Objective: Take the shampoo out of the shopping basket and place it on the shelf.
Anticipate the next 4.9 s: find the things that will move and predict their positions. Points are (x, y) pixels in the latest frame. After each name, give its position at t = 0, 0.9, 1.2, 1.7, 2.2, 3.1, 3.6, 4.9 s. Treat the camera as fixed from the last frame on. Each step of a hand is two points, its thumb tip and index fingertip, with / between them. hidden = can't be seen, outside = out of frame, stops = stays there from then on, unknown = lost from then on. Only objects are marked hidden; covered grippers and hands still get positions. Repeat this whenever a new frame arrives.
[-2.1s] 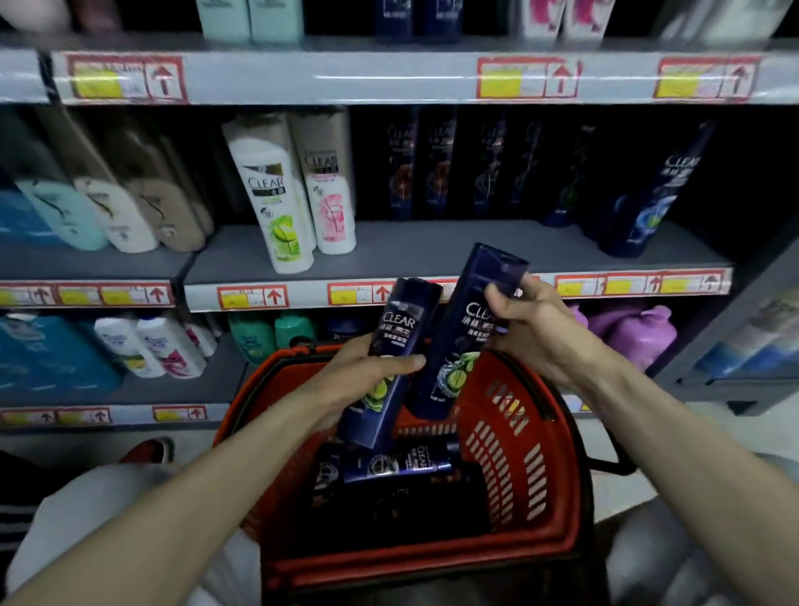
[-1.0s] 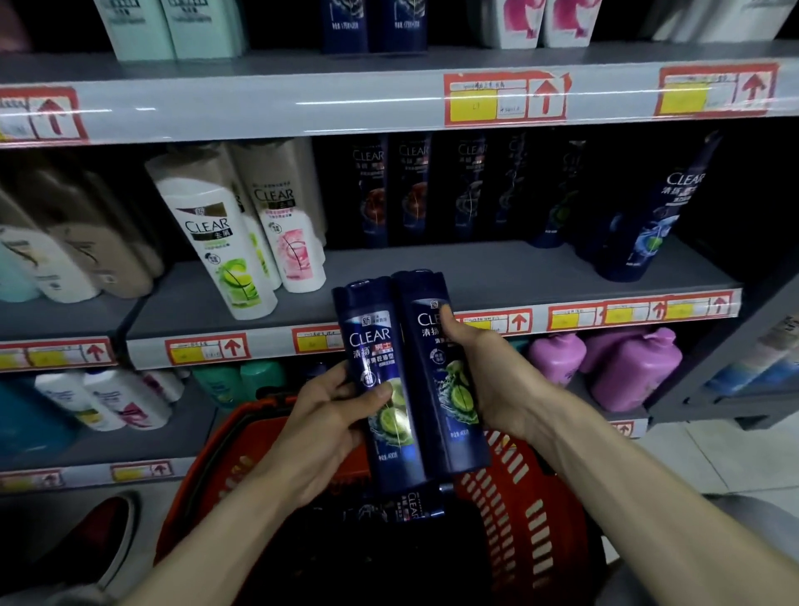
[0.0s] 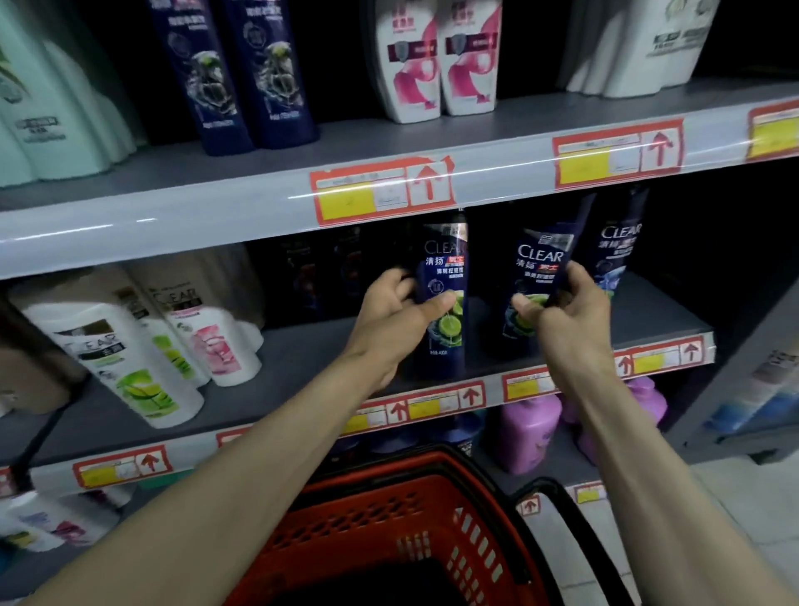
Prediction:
navy Clear shampoo bottle with lime graphic: (442, 294) (464, 278) (481, 270) (486, 266) hidden hidden hidden hidden
navy Clear shampoo bottle with lime graphic: (539, 275) (521, 283) (520, 277) (529, 274) (543, 263) (549, 264) stops
left hand: (449, 301)/(434, 279) (463, 313)/(447, 290) (487, 303)/(468, 282) (495, 304)/(505, 288) (507, 341)/(509, 291) (349, 492)/(368, 439) outside/(275, 580) outside
right hand: (515, 300)/(535, 266) (497, 334)/(542, 308) (501, 319)/(546, 302) (517, 321)/(556, 297) (516, 312)/(536, 324) (411, 455)/(410, 463) outside/(331, 597) outside/(323, 559)

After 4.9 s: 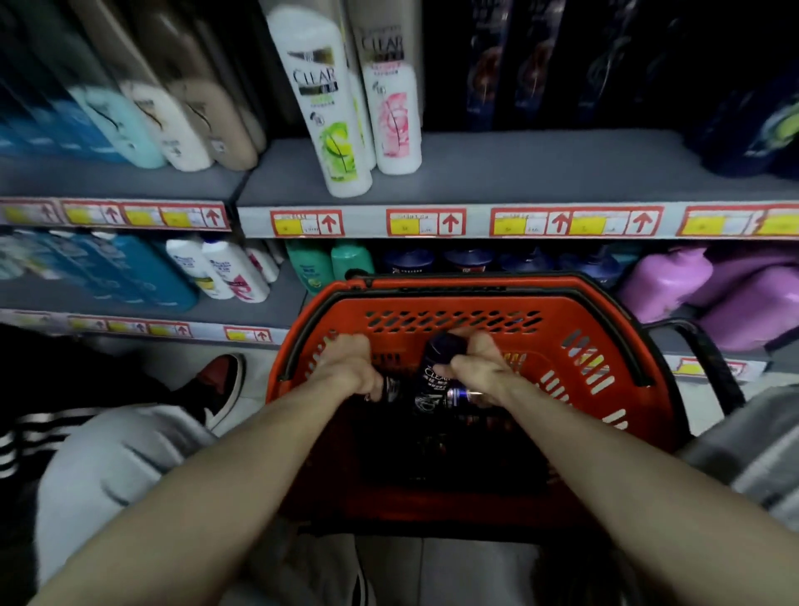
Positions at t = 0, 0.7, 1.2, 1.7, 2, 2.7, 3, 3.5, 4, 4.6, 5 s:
navy Clear shampoo bottle with silver graphic: (395, 390) (422, 294) (447, 322) (471, 309) (507, 268) (584, 95) (607, 94) (607, 94) (619, 76) (620, 67) (618, 68)
navy Clear shampoo bottle with silver graphic: (436, 379) (547, 315) (523, 309) (559, 287) (587, 282) (727, 67) (704, 90) (704, 90) (708, 66) (698, 53) (689, 61)
left hand: (384, 400)/(364, 372) (417, 254)/(406, 229) (458, 267)/(466, 260) (479, 246)/(477, 233) (533, 193)/(532, 182) (603, 27)/(576, 53) (647, 34)/(620, 59) (585, 181)/(546, 141) (611, 147)/(579, 145) (621, 118)/(575, 123) (621, 118)/(574, 124)
right hand: (437, 374)/(444, 345) (565, 193)/(521, 219) (492, 261)/(504, 245) (558, 204)/(529, 231) (575, 267)/(577, 237) (719, 56)/(748, 4) (708, 79)/(740, 36) (681, 154)/(743, 120) (650, 139)/(707, 130) (665, 111)/(672, 109) (648, 121)/(658, 104)

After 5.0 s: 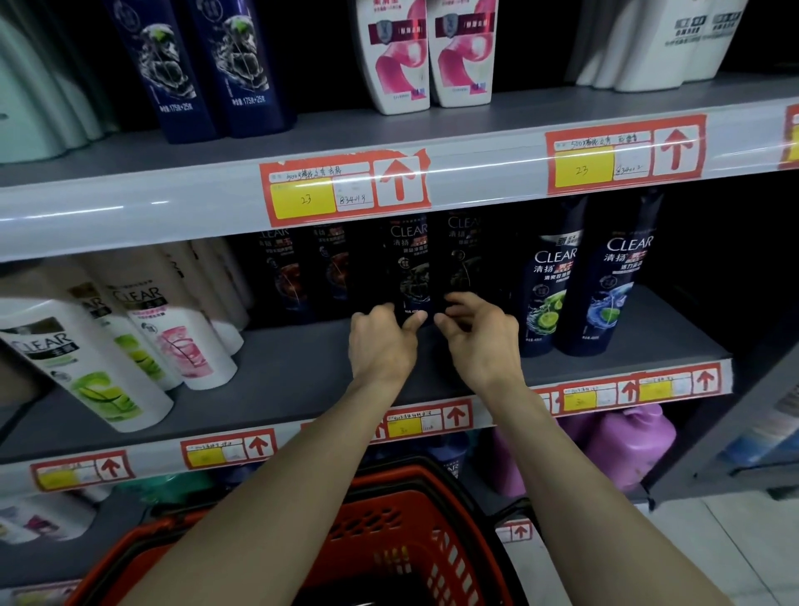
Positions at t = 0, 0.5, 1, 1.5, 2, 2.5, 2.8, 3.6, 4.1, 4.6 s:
left hand: (423, 308)/(391, 309) (419, 312)/(395, 315) (429, 325)/(383, 299) (288, 549)/(280, 471) outside outside outside outside outside outside/(249, 605)
right hand: (442, 313)/(449, 295) (445, 322)/(453, 296) (458, 346)/(460, 313) (356, 584)/(347, 546) outside outside outside outside outside outside

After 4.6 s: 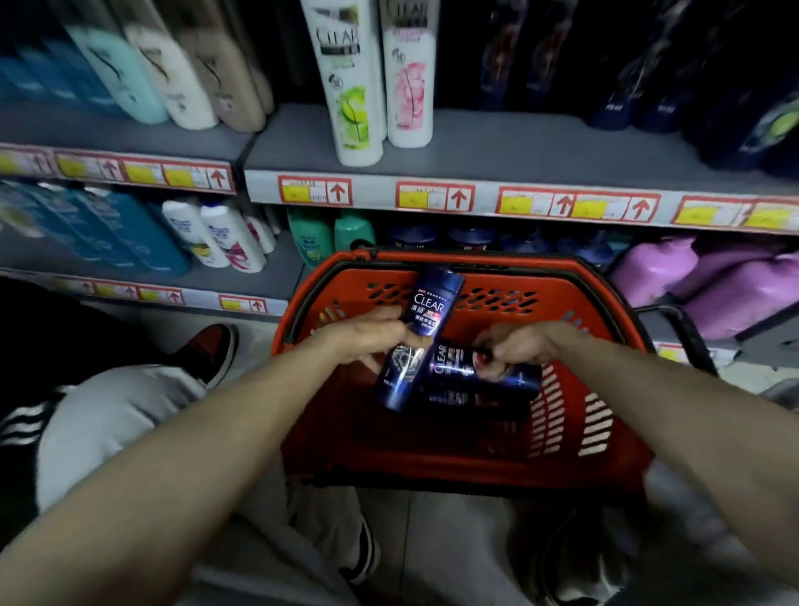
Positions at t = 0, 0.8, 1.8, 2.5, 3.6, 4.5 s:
navy Clear shampoo bottle with silver graphic: (418, 337) (425, 219) (475, 85) (484, 83) (522, 107) (677, 72)
navy Clear shampoo bottle with red graphic: (481, 371) (518, 209) (564, 76) (556, 64) (542, 64) (542, 64)
left hand: (432, 342)/(421, 320) (447, 221)/(437, 195) (489, 74)/(481, 63) (503, 82)/(492, 60) (545, 116)/(531, 100) (657, 114)/(671, 75)
right hand: (486, 379)/(479, 356) (518, 242)/(508, 219) (545, 87)/(569, 65) (526, 102)/(561, 103) (527, 169)/(534, 131) (670, 120)/(680, 84)

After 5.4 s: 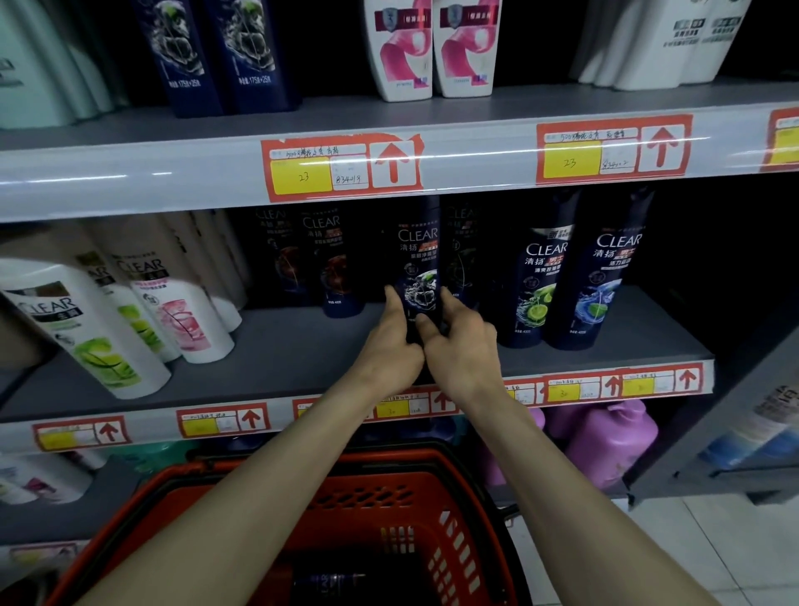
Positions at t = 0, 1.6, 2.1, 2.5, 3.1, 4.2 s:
navy Clear shampoo bottle with silver graphic: (418, 265) (442, 274) stops
navy Clear shampoo bottle with red graphic: (340, 580) (340, 580) (346, 578) (344, 579) (210, 561) (174, 360)
navy Clear shampoo bottle with red graphic: hidden outside outside outside (312, 578) (297, 334)

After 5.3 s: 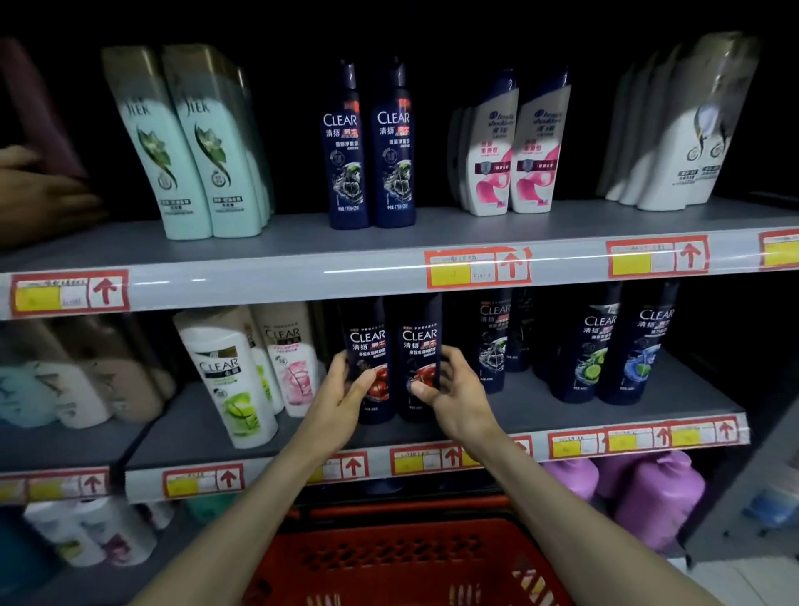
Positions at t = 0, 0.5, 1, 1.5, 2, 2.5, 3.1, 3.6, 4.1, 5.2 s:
navy Clear shampoo bottle with red graphic: (368, 360) (369, 359) (366, 344) (367, 344) (368, 342) (368, 340) (364, 347) stops
navy Clear shampoo bottle with red graphic: (419, 357) (419, 356) (418, 342) (418, 341) (414, 340) (415, 337) (411, 344) stops
white Clear shampoo bottle with lime graphic: (228, 377) (228, 377) (228, 377) (228, 377) (228, 377) (228, 377) (228, 377) (256, 369) (255, 364) (210, 363)
left hand: (374, 371)/(370, 349) (382, 399)/(358, 370) (372, 374)/(358, 362) (377, 380)/(358, 357) (369, 371)/(360, 363) (373, 381)/(359, 360) (190, 366)/(211, 387) (221, 417)/(207, 360) (238, 397)/(245, 360) (200, 385)/(166, 368)
right hand: (411, 385)/(427, 348) (408, 392)/(433, 358) (408, 369)/(433, 349) (411, 377)/(438, 351) (412, 376)/(432, 353) (418, 381)/(438, 354) (412, 459)/(395, 433) (235, 427)/(233, 388) (236, 410)/(251, 386) (299, 404)/(334, 378)

